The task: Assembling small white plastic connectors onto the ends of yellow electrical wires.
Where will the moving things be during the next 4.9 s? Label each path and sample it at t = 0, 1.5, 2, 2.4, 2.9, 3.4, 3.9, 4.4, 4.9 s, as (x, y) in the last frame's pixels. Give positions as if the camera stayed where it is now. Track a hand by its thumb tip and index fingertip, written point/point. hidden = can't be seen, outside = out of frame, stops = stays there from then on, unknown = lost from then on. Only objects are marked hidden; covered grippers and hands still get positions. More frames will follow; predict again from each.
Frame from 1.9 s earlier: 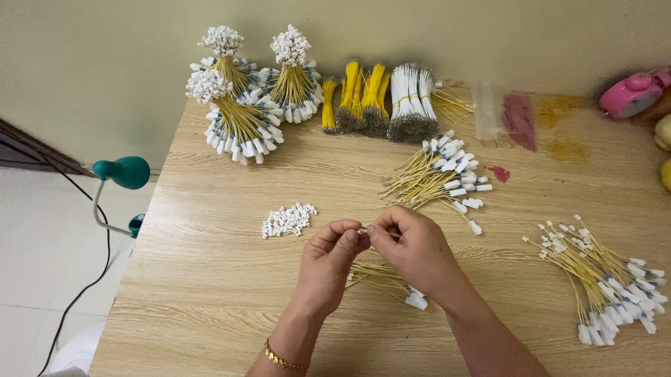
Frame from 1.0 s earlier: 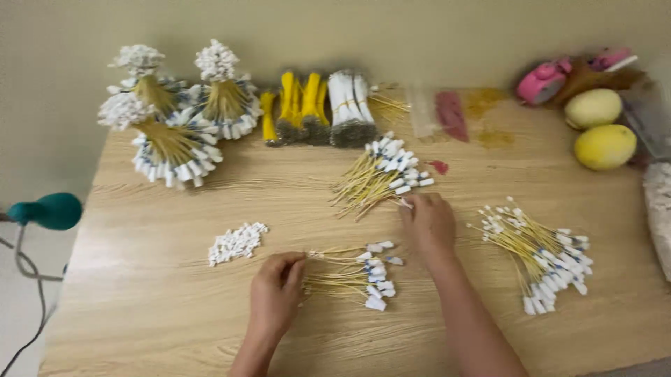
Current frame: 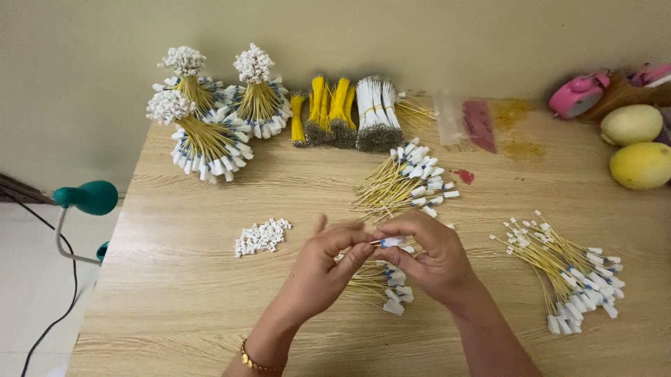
yellow wire with white and blue plug: (372, 243) (371, 247) (367, 260) (373, 260) (376, 258) (373, 252) (370, 253) (372, 257) (366, 250)
left hand: (371, 249)/(376, 242) (322, 249)/(328, 243) (319, 265)/(323, 268) (282, 242)/(278, 235) (288, 232)/(284, 229) (323, 251)/(327, 240) (320, 254)/(324, 244) (325, 254)/(329, 246) (319, 259)/(321, 251)
right hand: (378, 254)/(383, 230) (341, 243)/(341, 251) (332, 263)/(335, 264) (337, 252)/(342, 260) (342, 252)/(344, 257) (341, 246)/(344, 252) (338, 250)/(343, 254) (334, 251)/(340, 252) (425, 249)/(434, 241)

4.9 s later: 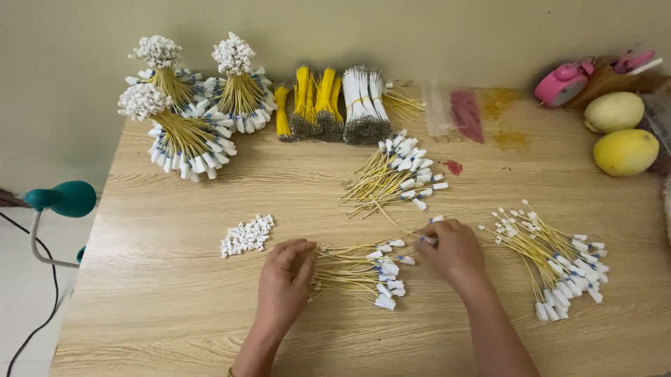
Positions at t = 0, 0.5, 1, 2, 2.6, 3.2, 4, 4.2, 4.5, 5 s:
yellow wire with white and blue plug: (404, 229) (371, 248) (372, 241) (365, 251) (368, 256) (377, 250) (376, 253) (377, 253) (370, 255) (359, 254)
small white plastic connector: hidden hidden hidden hidden hidden hidden hidden hidden (298, 243) (317, 249)
left hand: (312, 258)/(313, 249) (365, 257)/(360, 230) (321, 251)/(321, 250) (317, 252)/(323, 245) (308, 253)/(307, 240) (298, 247)/(272, 217) (299, 257)/(305, 248) (294, 252)/(302, 247) (296, 248)/(298, 244) (313, 256)/(315, 244)
right hand: (419, 243)/(429, 235) (395, 254)/(393, 241) (423, 239)/(415, 230) (336, 246)/(335, 248) (337, 251)/(336, 252) (345, 243)/(346, 247) (346, 247)/(346, 249) (347, 246)/(346, 248) (339, 249)/(342, 255) (330, 255)/(333, 256)

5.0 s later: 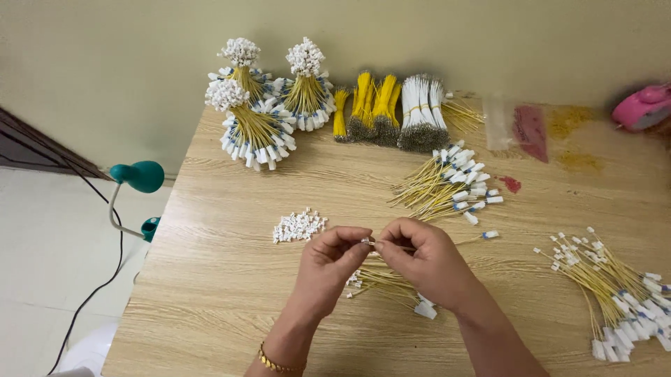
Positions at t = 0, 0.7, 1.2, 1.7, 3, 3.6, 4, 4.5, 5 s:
yellow wire with white and blue plug: (461, 242) (461, 242) (461, 242) (461, 242) (471, 239) (425, 242) (423, 242) (421, 247) (425, 252)
left hand: (363, 247)/(365, 236) (362, 246)/(369, 236) (365, 248)/(371, 241) (362, 247)/(368, 239) (377, 258)/(378, 247) (424, 250)/(420, 228) (376, 248)/(375, 249) (375, 246)/(379, 239) (379, 246)/(382, 246)
right hand: (381, 247)/(383, 249) (388, 249)/(389, 250) (388, 248)/(391, 252) (387, 249)/(392, 252) (497, 241)/(495, 234) (440, 252)/(440, 238) (477, 240)/(472, 226) (392, 243)/(392, 239) (395, 244)/(390, 247)

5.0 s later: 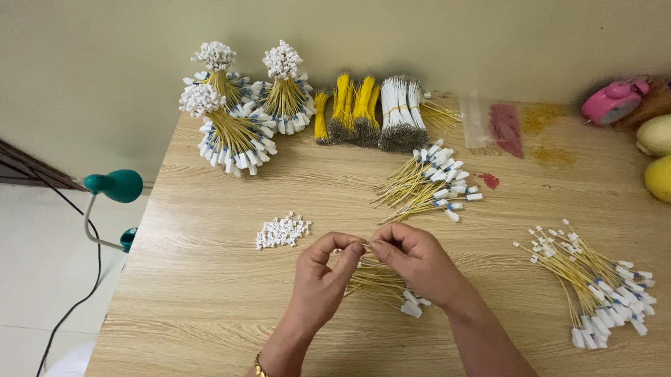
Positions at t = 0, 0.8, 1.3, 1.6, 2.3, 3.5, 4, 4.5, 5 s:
yellow wire with white and blue plug: (406, 252) (408, 253) (406, 259) (398, 262) (396, 258) stops
small white plastic connector: hidden hidden hidden (338, 237) (354, 247) (350, 245) (353, 248) stops
left hand: (360, 249)/(364, 248) (328, 256)/(325, 251) (322, 248)/(322, 250) (334, 239)/(336, 242) (348, 248)/(356, 249) (338, 244)/(348, 238) (341, 248)/(350, 243) (343, 251)/(351, 243) (346, 252)/(353, 247)
right hand: (377, 245)/(372, 249) (378, 243)/(377, 247) (375, 248)/(374, 252) (370, 253)/(371, 258) (368, 251)/(370, 256) (369, 248)/(371, 254) (365, 250)/(369, 255) stops

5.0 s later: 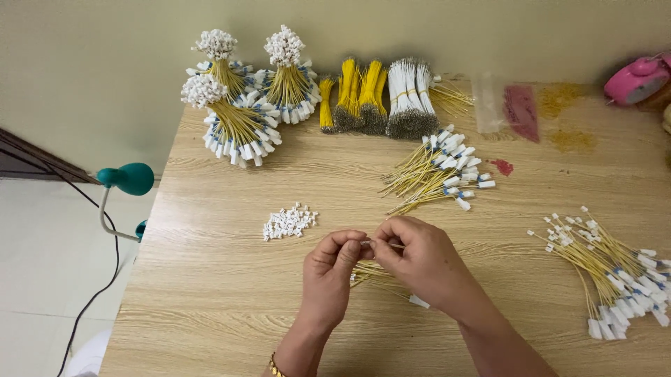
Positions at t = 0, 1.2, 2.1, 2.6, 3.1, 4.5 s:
left hand: (355, 243)/(362, 238) (354, 245)/(357, 234) (359, 249)/(357, 229) (364, 252)/(363, 233) (361, 251)/(368, 241) (348, 242)/(345, 232)

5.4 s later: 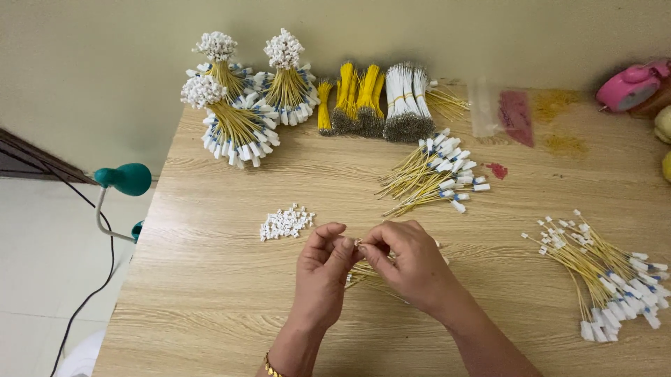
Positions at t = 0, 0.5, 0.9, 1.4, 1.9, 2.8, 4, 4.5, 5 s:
yellow wire with white and blue plug: (399, 252) (404, 239) (390, 241) (398, 240) (398, 240) hidden hidden hidden hidden
yellow wire with white and blue plug: hidden hidden (431, 200) (423, 200) (437, 199) (380, 243) (395, 251) (408, 253) (409, 253)
left hand: (345, 243)/(341, 229) (345, 245)/(340, 230) (350, 249)/(347, 241) (347, 257)/(345, 248) (360, 256)/(350, 233) (362, 253)/(364, 255) (351, 248)/(353, 251) (295, 228)/(297, 222) (308, 222)/(305, 218)
right hand: (363, 251)/(372, 246) (372, 240)/(379, 225) (408, 231)/(410, 232) (461, 200)/(459, 191) (481, 210)/(476, 197) (380, 251)/(382, 232) (365, 250)/(367, 251) (379, 247)/(378, 248) (378, 247)/(378, 251)

